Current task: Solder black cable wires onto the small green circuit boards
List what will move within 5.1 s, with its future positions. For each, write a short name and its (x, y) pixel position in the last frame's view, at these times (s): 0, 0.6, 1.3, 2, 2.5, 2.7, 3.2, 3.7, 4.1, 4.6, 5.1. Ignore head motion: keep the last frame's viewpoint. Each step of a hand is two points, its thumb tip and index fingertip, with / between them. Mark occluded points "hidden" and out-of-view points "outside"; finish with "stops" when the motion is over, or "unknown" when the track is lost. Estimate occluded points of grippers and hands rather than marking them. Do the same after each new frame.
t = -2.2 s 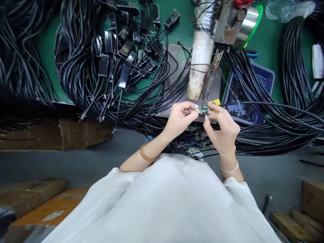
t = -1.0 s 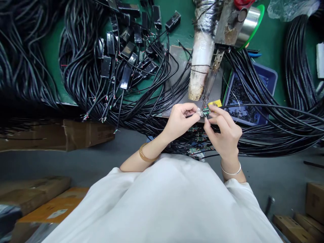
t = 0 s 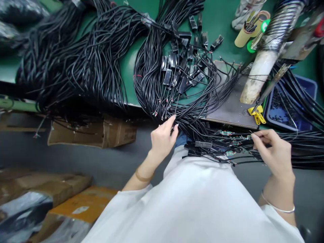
green circuit board with long black cable: (226, 133) (226, 133) (244, 126) (245, 124) (249, 120) (250, 120) (249, 116) stops
black cable with small black module: hidden hidden (236, 127) (236, 123) (238, 120) (238, 120) (238, 117) stops
silver solder wire: (289, 115) (298, 120) (283, 108) (292, 107) (296, 113) (288, 111) (285, 107) (289, 106) (286, 107) (286, 106) (288, 106)
left hand: (175, 127)/(176, 117) (218, 132)/(230, 136) (249, 127)/(247, 130) (244, 125)/(244, 128) (248, 121)/(246, 124) (247, 121)/(246, 125) (244, 117)/(246, 120) (246, 115)/(248, 118) (244, 116)/(246, 119) (245, 116)/(247, 119) (246, 116)/(248, 119)
right hand: (251, 138)/(255, 137) (257, 143)/(262, 144) (254, 124)/(255, 126) (254, 120)/(253, 123) (260, 132)/(264, 131) (254, 129)/(257, 129) (253, 125)/(256, 128) (254, 124)/(257, 125) (255, 124)/(257, 126) (255, 124)/(255, 127) (255, 123)/(256, 124)

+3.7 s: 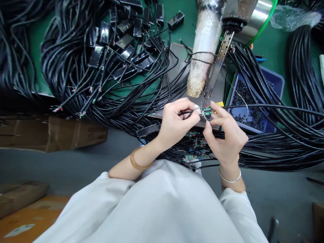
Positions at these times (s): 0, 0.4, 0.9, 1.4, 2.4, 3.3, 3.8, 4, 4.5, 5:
green circuit board with long black cable: (207, 112) (205, 113) (205, 114) (207, 114) (208, 114) (206, 117) (204, 123) (205, 123) (203, 135) (209, 132)
black cable with small black module: (188, 113) (187, 113) (187, 113) (189, 113) (189, 113) (188, 116) (184, 122) (184, 127) (183, 136) (188, 131)
silver solder wire: (244, 101) (241, 102) (241, 101) (243, 101) (244, 99) (238, 104) (251, 107) (264, 116) (260, 110) (255, 114)
left hand: (198, 112)/(200, 117) (196, 114)/(198, 118) (197, 114)/(198, 117) (198, 113)/(199, 118) (200, 114)/(199, 119) (199, 117)/(199, 121) (195, 123)/(195, 126) (193, 129)/(194, 122) (192, 143)/(200, 128) (196, 141)/(190, 141)
right hand: (207, 124)/(208, 127) (208, 124)/(208, 128) (207, 125)/(206, 129) (207, 123)/(207, 125) (207, 121)/(207, 122) (205, 125)/(207, 130) (207, 131)/(208, 132) (220, 132)/(221, 134) (214, 133)/(218, 136) (231, 136)/(231, 132)

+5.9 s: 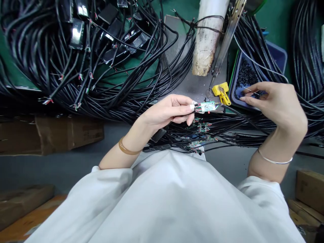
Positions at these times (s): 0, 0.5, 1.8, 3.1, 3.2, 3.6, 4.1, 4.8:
green circuit board with long black cable: (208, 107) (207, 110) (216, 111) (214, 108) (213, 108) (211, 110) (211, 108) (213, 110)
black cable with small black module: (189, 108) (189, 110) (199, 110) (196, 107) stops
silver solder wire: (268, 70) (270, 67) (254, 63) (234, 84) (236, 86) (245, 86) (237, 88) (234, 89)
left hand: (197, 108)/(194, 115) (200, 114)/(193, 113) (213, 112)/(204, 113) (207, 110)/(201, 114) (207, 111)/(201, 114) (209, 112)/(203, 114) (208, 108)/(202, 113) (207, 107)/(202, 113)
right hand: (240, 98)/(244, 92) (243, 101)/(244, 96) (256, 86)/(256, 81) (217, 105)/(214, 102) (217, 105)/(214, 102) (217, 113)/(206, 105) (215, 112)/(214, 102) (208, 115)/(203, 107)

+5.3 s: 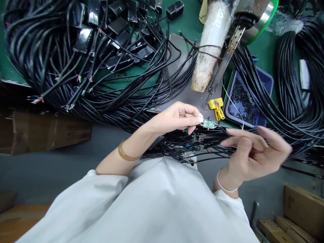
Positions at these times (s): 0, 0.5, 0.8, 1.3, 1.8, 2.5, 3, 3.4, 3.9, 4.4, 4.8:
green circuit board with long black cable: (209, 124) (209, 118) (209, 114) (210, 108) (209, 113) (209, 114) (210, 111) (210, 109) (209, 112) (198, 144) (198, 145)
black cable with small black module: (192, 121) (192, 114) (192, 110) (191, 106) (192, 113) (193, 116) (192, 110) (192, 108) (192, 112) (182, 142) hidden
silver solder wire: (238, 111) (234, 112) (230, 105) (225, 93) (234, 102) (237, 102) (226, 96) (227, 94) (229, 100) (222, 114) (223, 114)
left hand: (204, 121)/(199, 127) (206, 116)/(201, 120) (207, 115)/(203, 116) (204, 107)/(203, 107) (203, 114)/(203, 117) (192, 119)/(201, 112) (199, 110)/(201, 112) (200, 108)/(202, 110) (200, 113)/(198, 113) (196, 147)/(192, 151) (158, 97)/(157, 99)
right hand: (240, 137)/(254, 129) (225, 135)/(231, 126) (213, 122)/(215, 124) (213, 116)/(214, 118) (211, 119)/(212, 122) (211, 120)/(210, 120) (210, 116)/(212, 121) (209, 114)/(211, 117) (210, 118)/(211, 121) (204, 145)/(207, 148) (204, 141)/(204, 143)

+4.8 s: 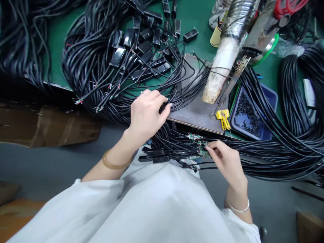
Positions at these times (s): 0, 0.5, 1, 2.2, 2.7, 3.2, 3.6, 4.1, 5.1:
silver solder wire: (229, 125) (249, 129) (298, 141) hidden (267, 121) (261, 119) (255, 118) (254, 114) (256, 108)
second green circuit board with long black cable: hidden hidden hidden hidden (207, 138) (211, 128) (210, 129) (221, 122) (219, 115)
second black cable with stripped ends: (163, 107) (173, 112) (182, 116) (188, 130) (188, 126) (190, 121) (190, 122) (186, 121) (193, 111)

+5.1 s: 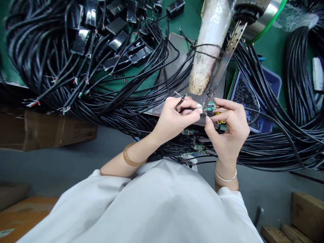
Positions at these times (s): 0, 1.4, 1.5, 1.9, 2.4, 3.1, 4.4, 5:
silver solder wire: (254, 97) (272, 106) (292, 103) (257, 107) (245, 104) (249, 106) (239, 100) (243, 99)
second green circuit board with long black cable: (211, 108) (226, 129) (242, 144) (215, 128) (205, 119) (205, 121) (206, 113) (210, 108)
second black cable with stripped ends: (180, 104) (184, 116) (199, 125) (190, 125) (188, 121) (186, 122) (187, 113) (188, 111)
left hand: (201, 112)/(198, 117) (204, 122)/(205, 133) (204, 132)/(202, 143) (194, 127)/(194, 131) (199, 123)/(199, 128) (198, 125)/(200, 127) (200, 114)/(201, 120) (201, 110)/(202, 115)
right hand: (207, 119)/(209, 123) (230, 131)/(236, 135) (249, 140)/(258, 147) (220, 130)/(224, 135) (208, 125)/(210, 128) (209, 131)/(204, 128) (208, 123)/(208, 126) (208, 122)/(210, 122)

